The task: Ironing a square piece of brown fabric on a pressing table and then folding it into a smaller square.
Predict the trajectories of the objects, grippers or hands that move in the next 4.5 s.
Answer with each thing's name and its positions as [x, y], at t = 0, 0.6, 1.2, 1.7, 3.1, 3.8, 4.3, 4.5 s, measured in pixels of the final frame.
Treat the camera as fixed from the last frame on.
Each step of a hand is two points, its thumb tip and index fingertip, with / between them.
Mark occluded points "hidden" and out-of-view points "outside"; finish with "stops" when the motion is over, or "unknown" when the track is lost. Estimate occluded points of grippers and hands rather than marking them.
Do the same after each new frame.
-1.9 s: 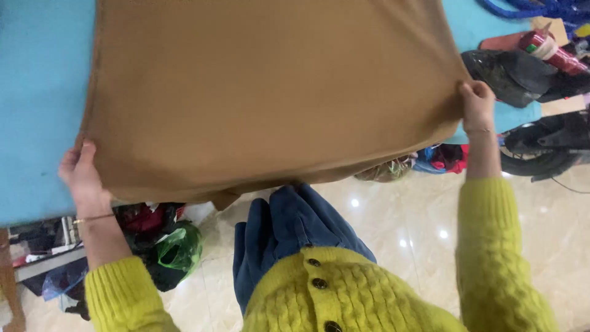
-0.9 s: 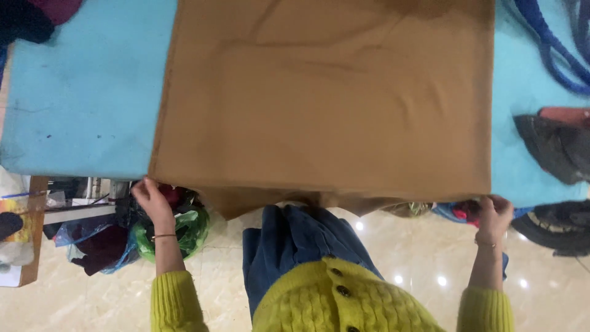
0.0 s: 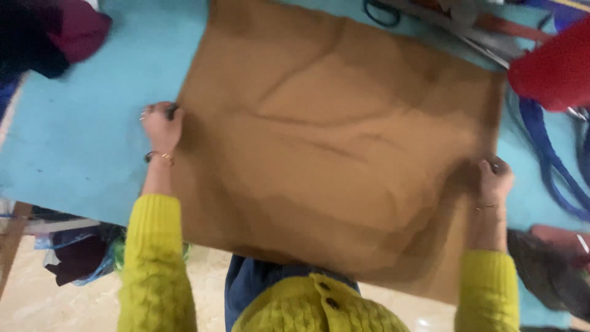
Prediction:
brown fabric: [327, 148] [323, 158] [326, 156] [328, 158] [322, 140] [316, 137] stops
black steam iron with blue hose: [553, 272] [553, 272] [553, 272] [553, 272] [553, 272] [553, 272] [545, 263] [508, 267]
left hand: [177, 107]/[171, 103] outside/[212, 10] outside [254, 13]/outside [121, 218]/[126, 218] [190, 203]/[169, 185] [311, 214]/[305, 187] [311, 214]/[305, 187]
right hand: [481, 159]/[487, 157] [490, 89]/[506, 89] unknown

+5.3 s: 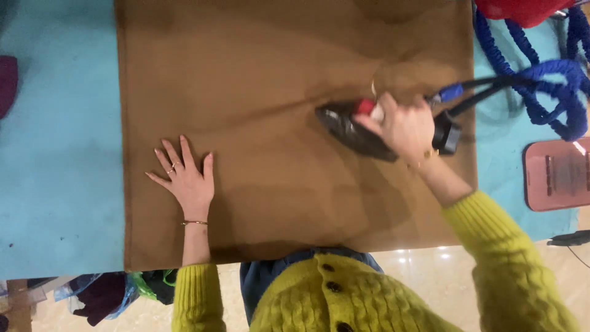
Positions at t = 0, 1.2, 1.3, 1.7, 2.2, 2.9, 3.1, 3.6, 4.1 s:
black steam iron with blue hose: [383, 129] [412, 197] [420, 172] [436, 64] [425, 63] [411, 171] [440, 113] [463, 41] [427, 104]
left hand: [212, 156]/[183, 137] [224, 153]/[192, 138] [225, 154]/[192, 139] [223, 156]/[191, 141] [222, 155]/[190, 139] [224, 153]/[192, 138] [224, 152]/[192, 137] [227, 153]/[193, 137] [180, 77]/[167, 57]
right hand: [357, 118]/[385, 111] [393, 204]/[417, 195] [401, 172]/[429, 166] [416, 40]/[446, 34] [406, 37]/[434, 39] [398, 161]/[428, 159] [442, 75]/[473, 72] [470, 6]/[491, 19] [427, 67]/[455, 70]

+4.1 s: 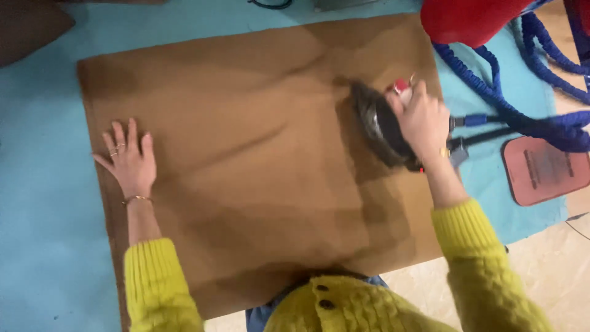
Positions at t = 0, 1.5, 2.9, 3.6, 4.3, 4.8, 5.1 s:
black steam iron with blue hose: [396, 124] [342, 106] [376, 50] [421, 228] [397, 103] [384, 208] [343, 243]
left hand: [149, 138]/[134, 120] [189, 88]/[167, 67] [346, 197]/[334, 165] [336, 200]/[319, 170] [331, 230]/[313, 207] [246, 260]/[217, 249] [196, 263]/[162, 256]
right hand: [389, 92]/[416, 90] [316, 90]/[345, 78] [356, 29]/[380, 26] [402, 243]/[422, 223] [372, 82]/[401, 68] [370, 219]/[380, 193] [326, 255]/[339, 232]

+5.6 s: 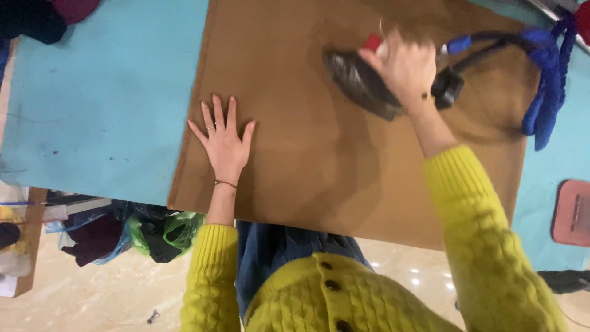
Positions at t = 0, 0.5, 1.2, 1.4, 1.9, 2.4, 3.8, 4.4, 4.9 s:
black steam iron with blue hose: [383, 78] [378, 72] [376, 169] [380, 124] [369, 10] outside [436, 53] outside [405, 77]
left hand: [253, 121]/[232, 98] [254, 121]/[232, 97] [258, 117]/[237, 91] [257, 117]/[236, 91] [256, 105]/[234, 80] [253, 89]/[232, 64] [256, 86]/[235, 62] [256, 91]/[235, 68] [274, 128]/[272, 129]
right hand: [359, 52]/[394, 50] [356, 40]/[385, 41] [351, 166]/[380, 156] [355, 113]/[385, 110] outside outside [422, 22]/[452, 32] outside [396, 48]/[423, 44]

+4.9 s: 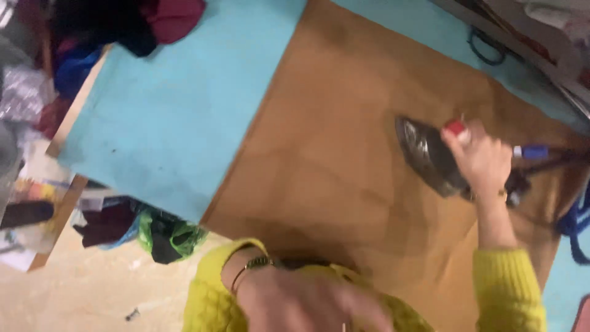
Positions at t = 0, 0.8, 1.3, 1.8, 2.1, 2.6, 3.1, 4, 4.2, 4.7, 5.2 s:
black steam iron with blue hose: [447, 159] [425, 175] [451, 93] [456, 75] [436, 124] [418, 262] [461, 276] [527, 124] [533, 118] [500, 192] [478, 212]
left hand: [340, 208]/[337, 208] [335, 227]/[355, 214] [305, 142]/[289, 116] [303, 143]/[289, 118] [301, 145]/[286, 119] [303, 145]/[289, 118] [305, 145]/[291, 119] [302, 148]/[288, 123] [301, 148]/[288, 123] [300, 148]/[288, 121] [286, 155]/[272, 130]
right hand: [444, 132]/[470, 133] [415, 156]/[446, 159] [445, 53]/[472, 74] [451, 36]/[470, 49] [420, 97]/[449, 101] [386, 265]/[415, 258] [445, 275]/[469, 275] [530, 87]/[558, 88] [538, 78]/[574, 72] [483, 178]/[515, 181] [457, 204]/[485, 202]

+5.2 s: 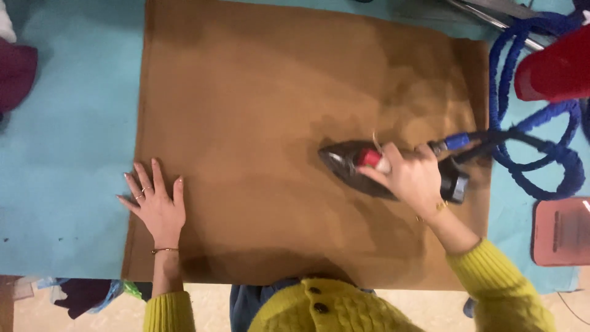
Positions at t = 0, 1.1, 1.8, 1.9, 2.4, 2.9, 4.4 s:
black steam iron with blue hose: [383, 171] [356, 149] [204, 225] [185, 206] [177, 236] [145, 251] [158, 146]
left hand: [181, 179]/[154, 161] [176, 196]/[143, 181] [129, 275]/[106, 269] [127, 276]/[105, 269] [125, 278]/[104, 268] [128, 278]/[105, 270] [162, 220]/[125, 208]
right hand: [361, 169]/[386, 158] [337, 145]/[355, 124] [173, 229]/[192, 204] [147, 207]/[168, 181] [147, 249]/[164, 220] [108, 261]/[127, 232] [115, 143]/[146, 121]

